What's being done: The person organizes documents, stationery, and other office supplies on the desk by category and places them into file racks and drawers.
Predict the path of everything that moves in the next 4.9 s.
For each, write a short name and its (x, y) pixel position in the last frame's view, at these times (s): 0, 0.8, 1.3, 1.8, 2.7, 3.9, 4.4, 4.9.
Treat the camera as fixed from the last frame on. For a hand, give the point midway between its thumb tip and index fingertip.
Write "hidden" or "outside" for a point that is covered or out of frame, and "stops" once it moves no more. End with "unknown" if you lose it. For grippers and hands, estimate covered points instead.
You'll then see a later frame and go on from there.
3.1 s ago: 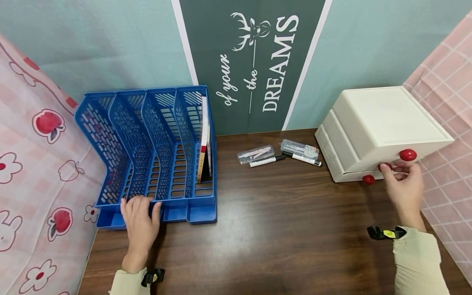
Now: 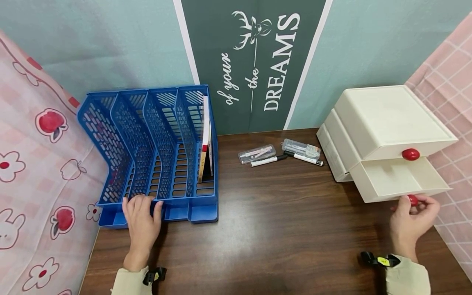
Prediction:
right hand: (423, 198) (430, 210) (427, 212) unknown

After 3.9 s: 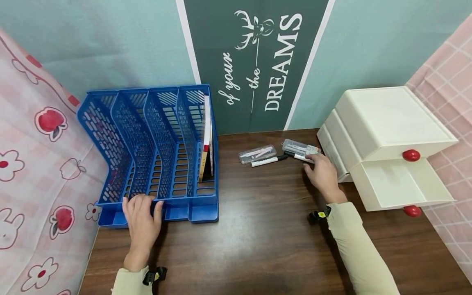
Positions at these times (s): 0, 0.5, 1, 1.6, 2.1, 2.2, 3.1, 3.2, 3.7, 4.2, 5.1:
white marker with black cap: (302, 158) (302, 158) (302, 163) (303, 163) (304, 162) (304, 162) (311, 163) (312, 163) (325, 163) (351, 167) (389, 181)
right hand: (312, 161) (311, 160) (312, 163) (312, 165) (313, 164) (313, 164) (319, 167) (320, 166) (334, 168) (359, 172) (400, 187)

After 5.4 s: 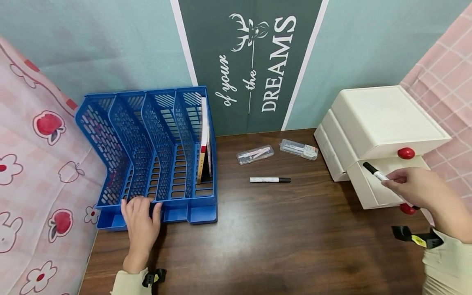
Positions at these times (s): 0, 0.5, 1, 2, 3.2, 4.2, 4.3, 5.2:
white marker with black cap: (386, 181) (379, 179) (373, 182) hidden hidden hidden hidden hidden
right hand: (394, 185) (384, 179) (378, 177) unknown

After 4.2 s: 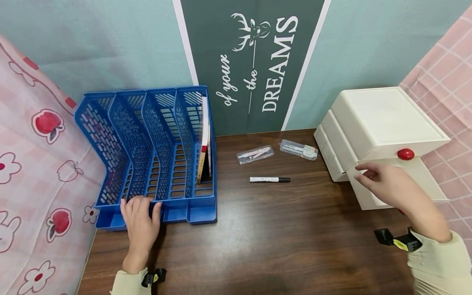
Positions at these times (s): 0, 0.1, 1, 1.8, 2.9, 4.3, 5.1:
white marker with black cap: (270, 179) (270, 179) (270, 179) (269, 180) (277, 188) (298, 183) (324, 184)
right hand: (362, 174) (356, 173) (304, 185) (278, 182) (277, 186) (302, 181) (328, 185)

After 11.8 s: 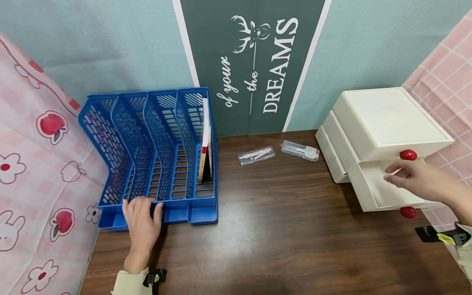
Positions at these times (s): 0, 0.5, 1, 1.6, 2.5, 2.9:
cream middle drawer with red knob: (397, 185) (397, 185) (397, 185) (397, 185) (397, 181) (393, 176)
right hand: (395, 178) (422, 170) (458, 198) (438, 210) (423, 200) (414, 190)

